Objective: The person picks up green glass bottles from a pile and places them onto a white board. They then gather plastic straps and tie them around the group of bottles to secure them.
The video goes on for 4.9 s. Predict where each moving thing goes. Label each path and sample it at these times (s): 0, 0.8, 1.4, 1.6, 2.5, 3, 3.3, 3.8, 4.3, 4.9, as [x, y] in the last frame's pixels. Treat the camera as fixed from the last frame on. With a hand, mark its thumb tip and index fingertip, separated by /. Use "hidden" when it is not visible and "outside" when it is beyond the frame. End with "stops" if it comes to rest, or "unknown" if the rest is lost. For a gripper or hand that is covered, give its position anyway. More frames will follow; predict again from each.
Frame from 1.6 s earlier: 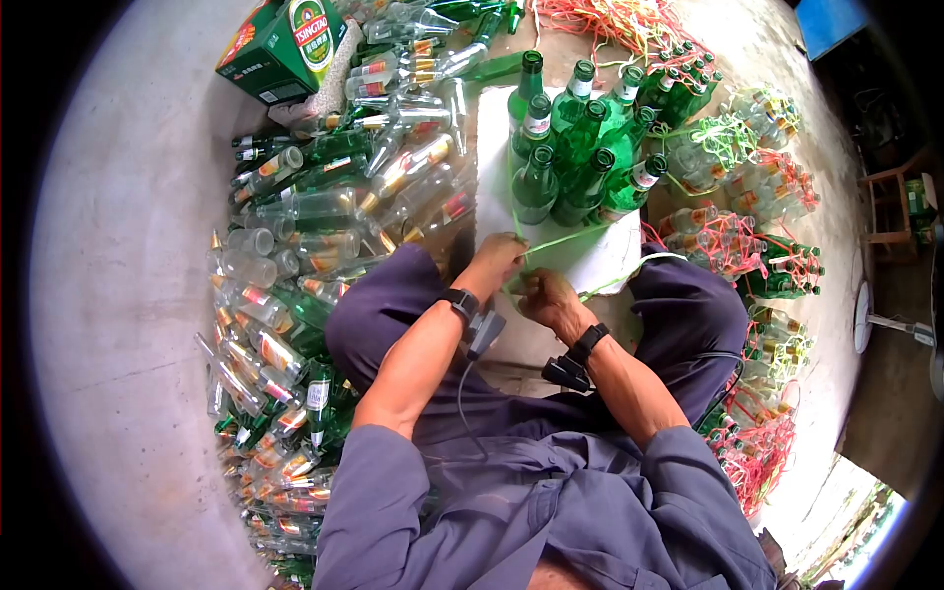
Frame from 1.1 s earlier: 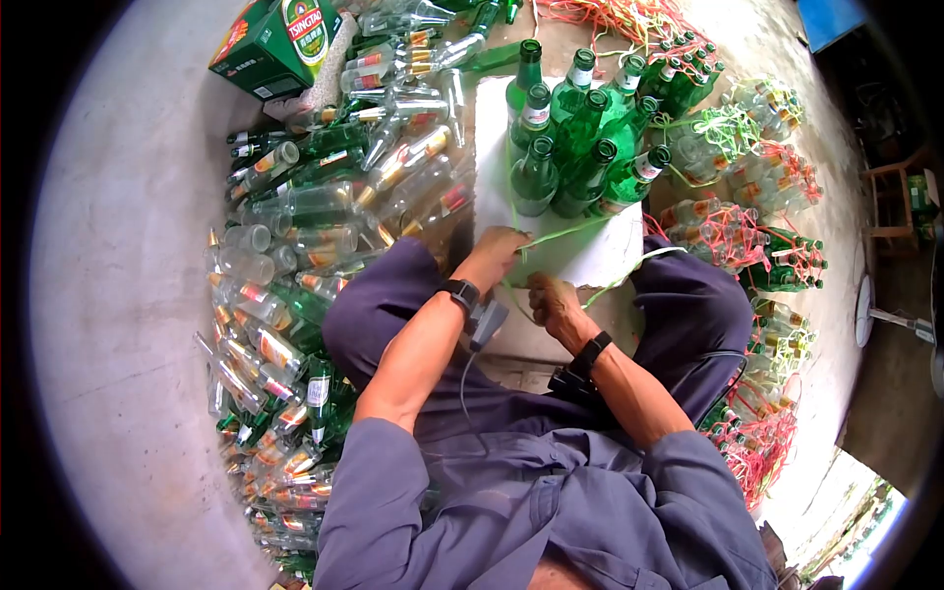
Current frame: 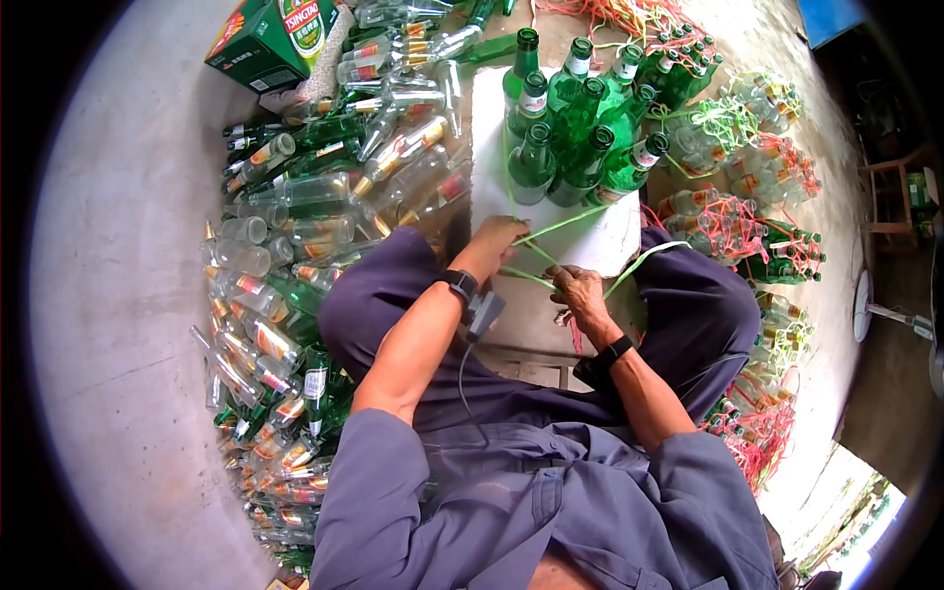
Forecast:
light green plastic strap: [552, 229] [553, 233] [550, 221] [546, 220] [542, 228] [544, 229] [542, 225] [534, 206] [535, 203] [560, 203]
left hand: [528, 218]/[527, 228] [529, 230]/[527, 236] [516, 226]/[523, 221] [507, 222]/[515, 218] [515, 221]/[514, 225] [518, 223]/[516, 230] [506, 225]/[504, 223] [485, 196]/[478, 202] [474, 192]/[473, 191] [473, 173]/[470, 177]
right hand: [555, 264]/[548, 272] [537, 282]/[528, 286] [544, 264]/[537, 274] [538, 251]/[533, 263] [553, 211]/[550, 215] [532, 230]/[522, 233] [523, 234]/[517, 243] [507, 211]/[501, 220] [522, 211]/[518, 218] [561, 213]/[554, 221]

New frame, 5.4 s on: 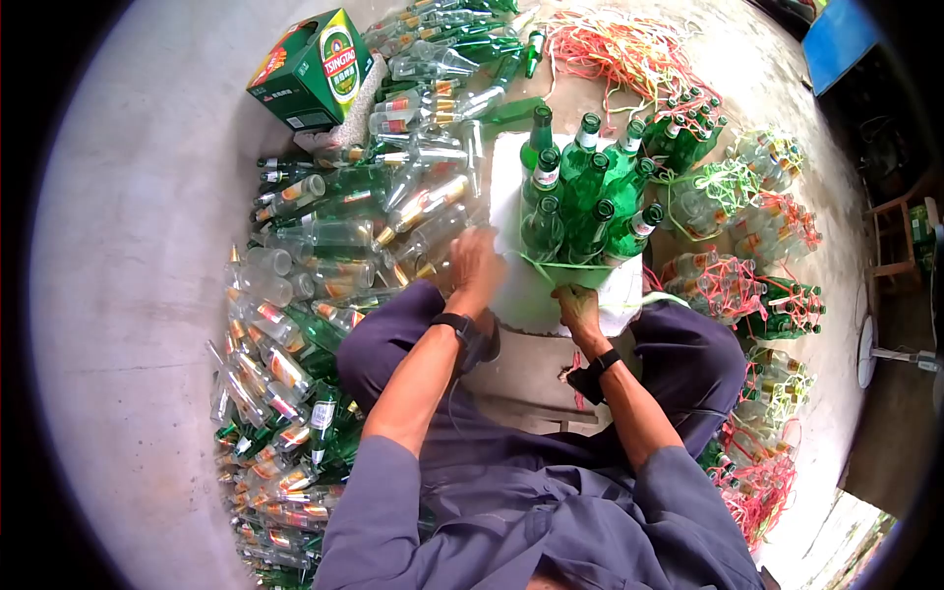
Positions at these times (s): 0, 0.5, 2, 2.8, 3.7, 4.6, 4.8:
left hand: [495, 249]/[496, 229] [526, 262]/[518, 229] [514, 257]/[514, 253] [507, 238]/[509, 242] [513, 262]/[510, 267] [523, 267]/[519, 274] [519, 269]/[516, 274]
right hand: [562, 284]/[554, 292] [551, 277]/[546, 275] [519, 277]/[515, 273] [542, 278]/[535, 275] [525, 306]/[520, 299] [523, 277]/[519, 280] [525, 274]/[521, 285]

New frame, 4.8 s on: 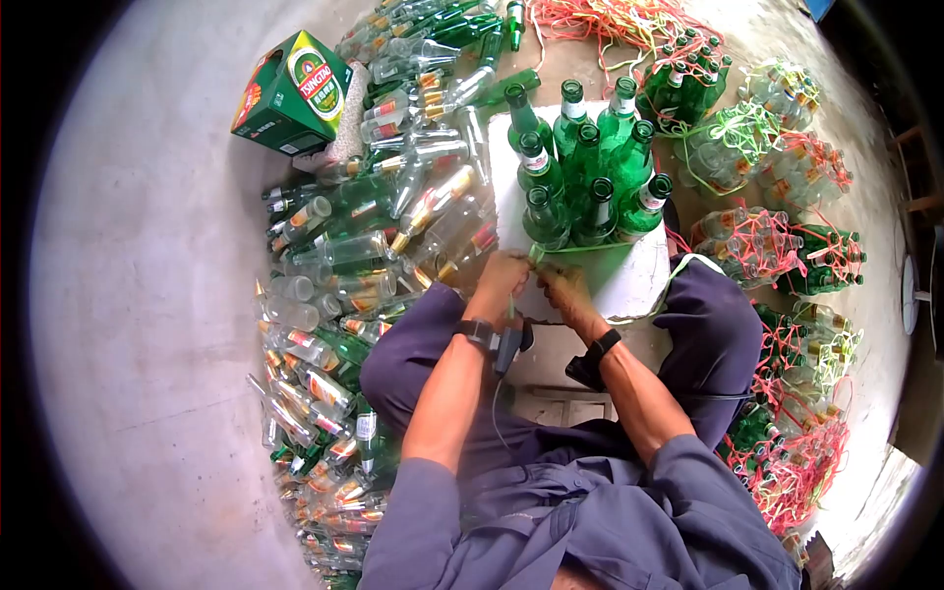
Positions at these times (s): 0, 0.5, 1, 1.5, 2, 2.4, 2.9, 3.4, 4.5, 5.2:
left hand: [530, 260]/[527, 267] [528, 258]/[529, 258] [526, 256]/[526, 250] [526, 254]/[529, 249] [525, 256]/[523, 252] [526, 255]/[523, 251] [530, 251]/[531, 250] [533, 251]/[530, 248] [521, 236]/[525, 238] [527, 234]/[527, 236]
right hand: [538, 264]/[537, 276] [539, 255]/[540, 261] [537, 251]/[538, 259] [537, 251]/[537, 260] [539, 256]/[539, 258] [542, 253]/[544, 255] [542, 256]/[544, 258] [541, 257]/[540, 260] [545, 267]/[545, 277] [546, 276]/[540, 277]

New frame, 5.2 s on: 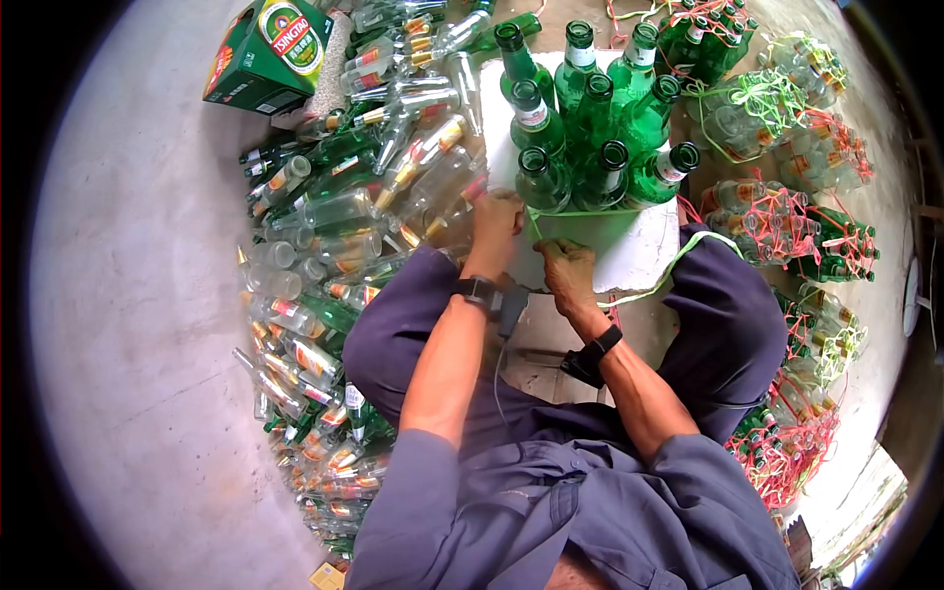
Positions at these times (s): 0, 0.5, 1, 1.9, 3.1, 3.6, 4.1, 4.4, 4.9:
left hand: [521, 195]/[522, 198] [525, 211]/[540, 220] [528, 224]/[532, 219] [527, 227]/[537, 222] [520, 212]/[523, 207] [526, 228]/[526, 235] [521, 226]/[526, 229] [517, 208]/[523, 207] [523, 206]/[530, 213]
right hand: [542, 244]/[535, 244] [545, 236]/[534, 243] [550, 232]/[544, 239] [547, 237]/[544, 241] [550, 223]/[542, 231] [559, 214]/[557, 215] [559, 222]/[551, 225] [543, 235]/[538, 238] [542, 235]/[543, 244]

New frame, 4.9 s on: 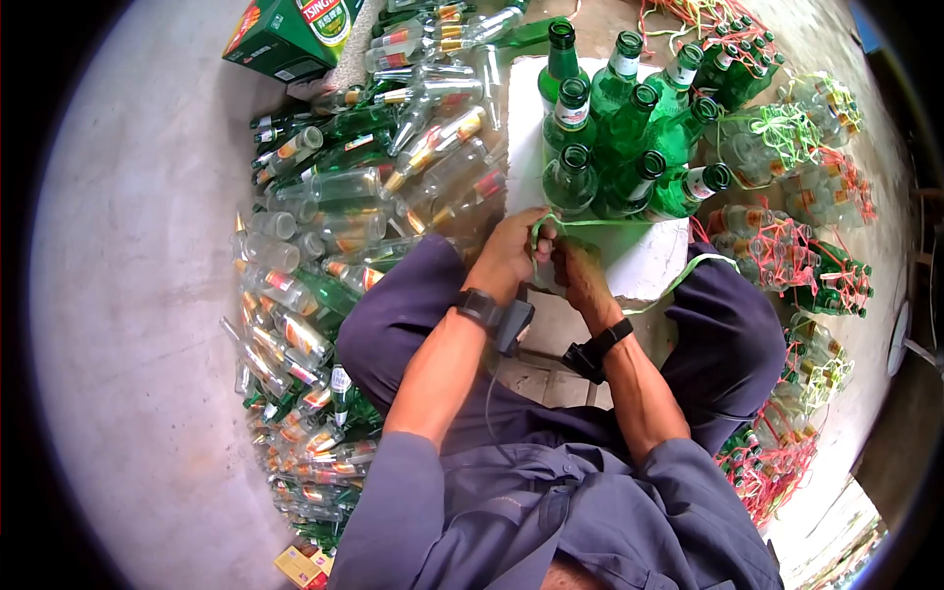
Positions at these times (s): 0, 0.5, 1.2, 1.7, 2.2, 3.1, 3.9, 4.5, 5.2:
light green plastic strap: [583, 223] [578, 227] [578, 231] [573, 240] [575, 228] [583, 238] [574, 217] [575, 231] [573, 227]
left hand: [544, 204]/[550, 212] [541, 210]/[541, 216] [533, 225]/[531, 232] [533, 234]/[530, 236] [539, 220]/[540, 221] [556, 239]/[562, 227] [546, 212]/[544, 205] [552, 215]/[552, 212] [560, 226]/[556, 211]
right hand: [558, 235]/[558, 244] [586, 219]/[576, 219] [559, 241]/[576, 242] [573, 239]/[574, 245] [552, 252]/[541, 260] [564, 281]/[572, 287] [546, 288]/[555, 295] [545, 320]/[549, 324] [618, 210]/[596, 209]

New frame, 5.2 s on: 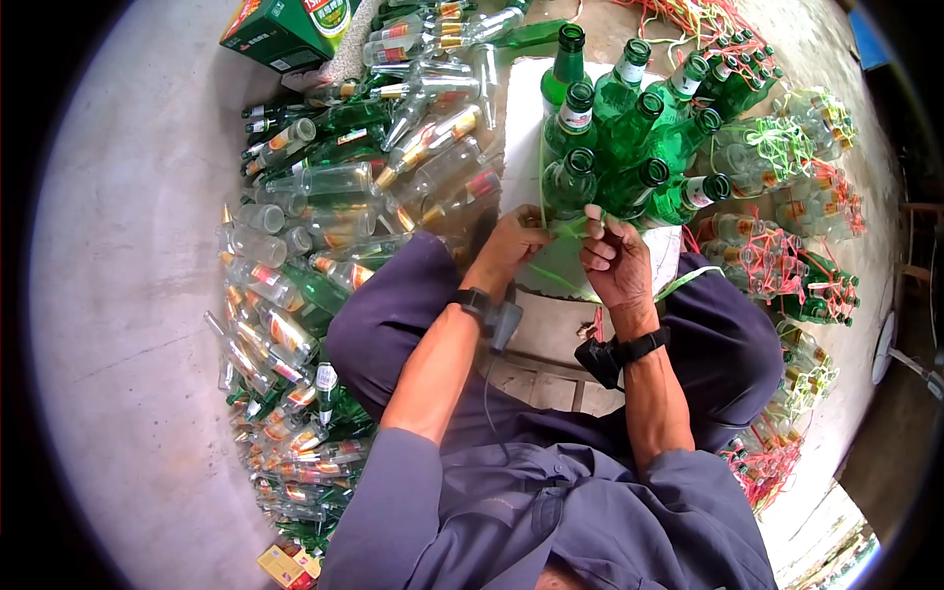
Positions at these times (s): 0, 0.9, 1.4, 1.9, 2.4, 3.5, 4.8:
light green plastic strap: [569, 230] [581, 233] [580, 232] [577, 226] [585, 223] [592, 225] [584, 224]
left hand: [556, 229]/[552, 214] [545, 219]/[544, 227] [551, 218]/[543, 235] [539, 212]/[528, 219] [532, 190]/[528, 195] [535, 203]/[532, 207] [548, 232]/[547, 232]
right hand: [616, 216]/[595, 213] [582, 248]/[572, 248] [555, 239]/[543, 238] [569, 227]/[565, 242] [585, 235]/[580, 242] [595, 246]/[586, 248] [533, 289]/[535, 291]

